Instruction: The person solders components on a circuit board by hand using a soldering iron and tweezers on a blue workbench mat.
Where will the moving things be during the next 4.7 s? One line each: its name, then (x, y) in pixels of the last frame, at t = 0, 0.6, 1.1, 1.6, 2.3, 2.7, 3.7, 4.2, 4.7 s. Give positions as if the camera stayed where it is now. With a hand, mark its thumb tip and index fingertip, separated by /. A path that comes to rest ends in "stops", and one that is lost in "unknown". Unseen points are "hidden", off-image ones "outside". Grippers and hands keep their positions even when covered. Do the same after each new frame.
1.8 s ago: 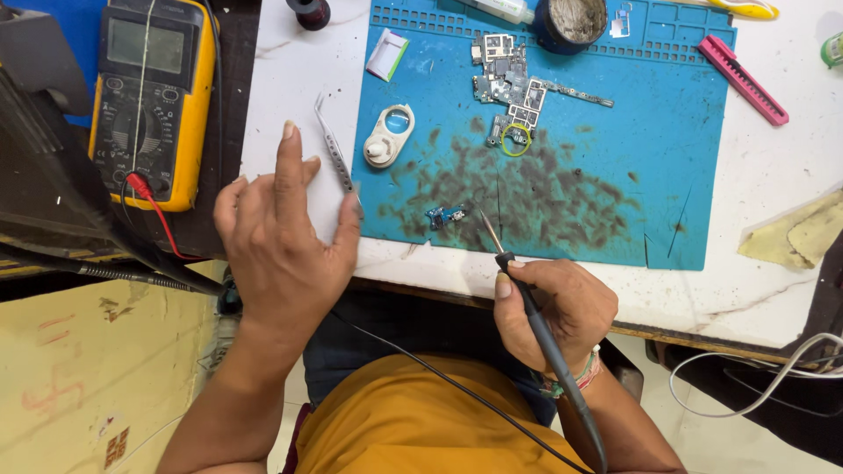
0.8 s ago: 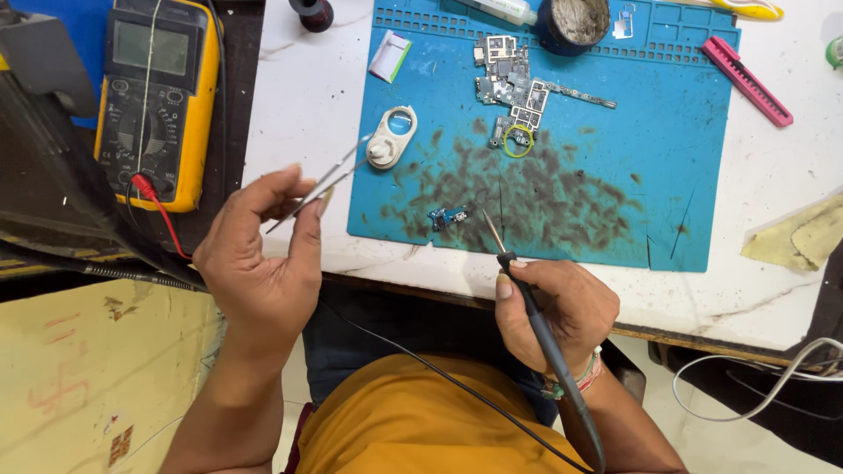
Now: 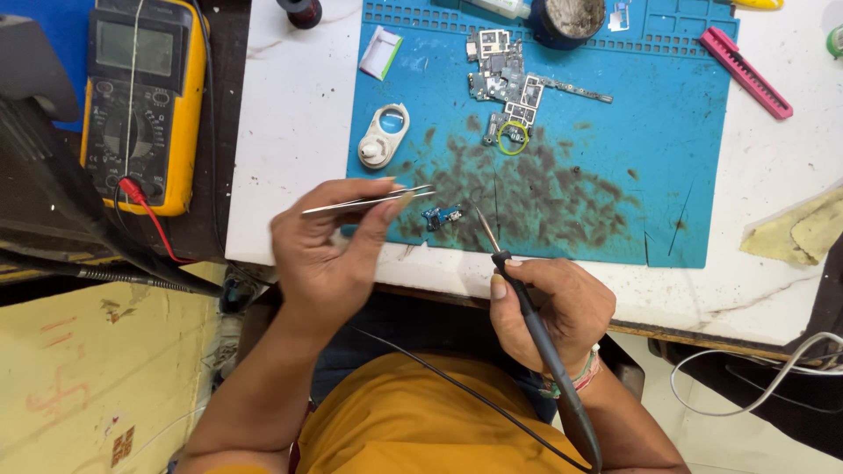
metal tweezers: (367, 201) (404, 206) (404, 208) (397, 211) (388, 217) (399, 209) (398, 207) (397, 214) (411, 219)
left hand: (395, 205)/(390, 186) (432, 202)/(426, 195) (430, 206)/(427, 200) (425, 205)/(421, 201) (417, 216)/(409, 202) (426, 213)/(417, 194) (429, 210)/(424, 194) (427, 214)/(419, 200) (441, 215)/(432, 201)
right hand: (501, 276)/(516, 267) (495, 277)/(509, 268) (487, 277)/(500, 267) (488, 278)/(501, 271) (493, 278)/(506, 268) (496, 278)/(508, 270) (496, 278)/(509, 268) (483, 282)/(495, 270) (495, 272)/(507, 262)

